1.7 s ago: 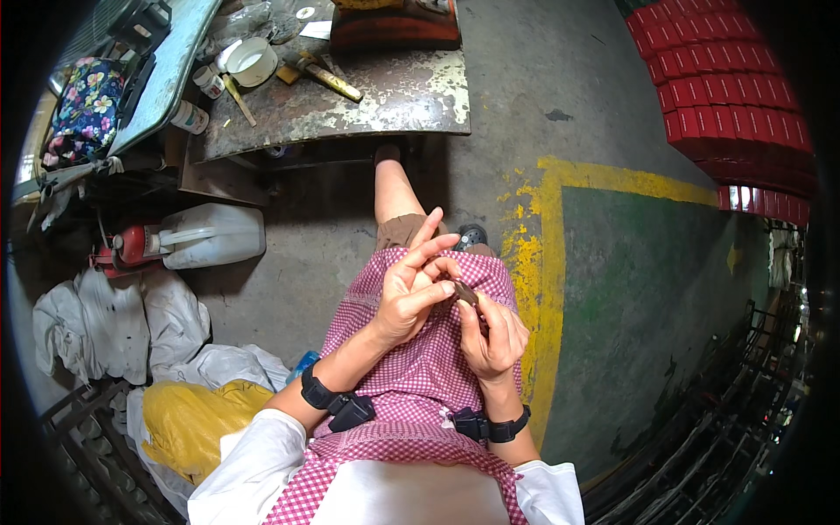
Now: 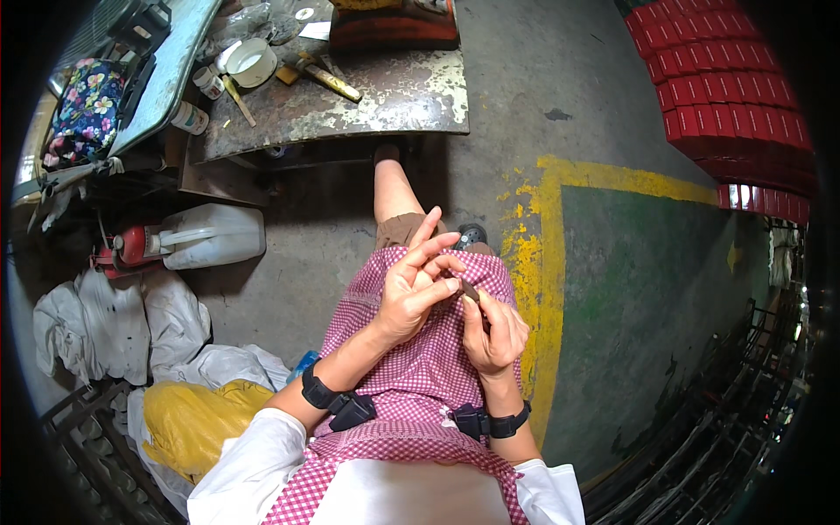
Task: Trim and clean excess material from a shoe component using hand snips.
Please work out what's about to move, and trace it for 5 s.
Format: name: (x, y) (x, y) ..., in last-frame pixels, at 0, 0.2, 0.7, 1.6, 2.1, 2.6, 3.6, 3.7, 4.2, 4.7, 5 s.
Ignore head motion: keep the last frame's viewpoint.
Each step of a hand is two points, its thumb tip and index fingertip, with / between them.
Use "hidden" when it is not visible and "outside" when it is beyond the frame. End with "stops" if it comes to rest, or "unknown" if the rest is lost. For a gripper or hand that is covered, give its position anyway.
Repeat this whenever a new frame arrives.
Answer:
small dark brown shoe component: (469, 290) (502, 292) (465, 299) (466, 296) (468, 295) (468, 295) (470, 293) (470, 293) (472, 292) (517, 287) (500, 286)
left hand: (454, 285)/(457, 236) (446, 287)/(452, 233) (445, 291)/(454, 234) (451, 293)/(458, 239) (453, 292)/(459, 240) (454, 290)/(459, 239) (456, 287)/(461, 239) (456, 287)/(460, 239) (457, 286)/(461, 240) (441, 291)/(452, 231) (434, 292)/(449, 229)
right hand: (470, 298)/(483, 291) (494, 299)/(510, 292) (467, 307)/(482, 296) (467, 305)/(483, 293) (471, 303)/(484, 296) (472, 303)/(484, 296) (472, 300)/(485, 294) (473, 300)/(486, 293) (474, 299)/(486, 292) (508, 296)/(521, 289) (493, 295)/(505, 286)

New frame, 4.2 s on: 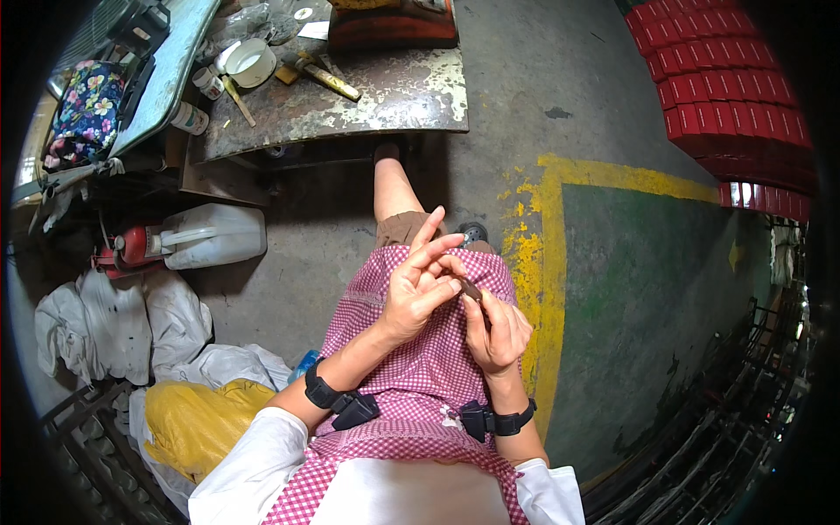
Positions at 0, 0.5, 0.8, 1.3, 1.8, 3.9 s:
small dark brown shoe component: (471, 290) (517, 285) (500, 284) (460, 298) (463, 297) (467, 292)
left hand: (456, 284)/(460, 238) (440, 290)/(451, 229) (433, 290)/(448, 227) (445, 292)/(456, 239) (448, 291)/(458, 241) (454, 286)/(460, 240)
right hand: (473, 298)/(485, 290) (508, 294)/(521, 287) (493, 294)/(505, 285) (459, 308)/(476, 295) (464, 307)/(479, 294) (471, 300)/(484, 294)

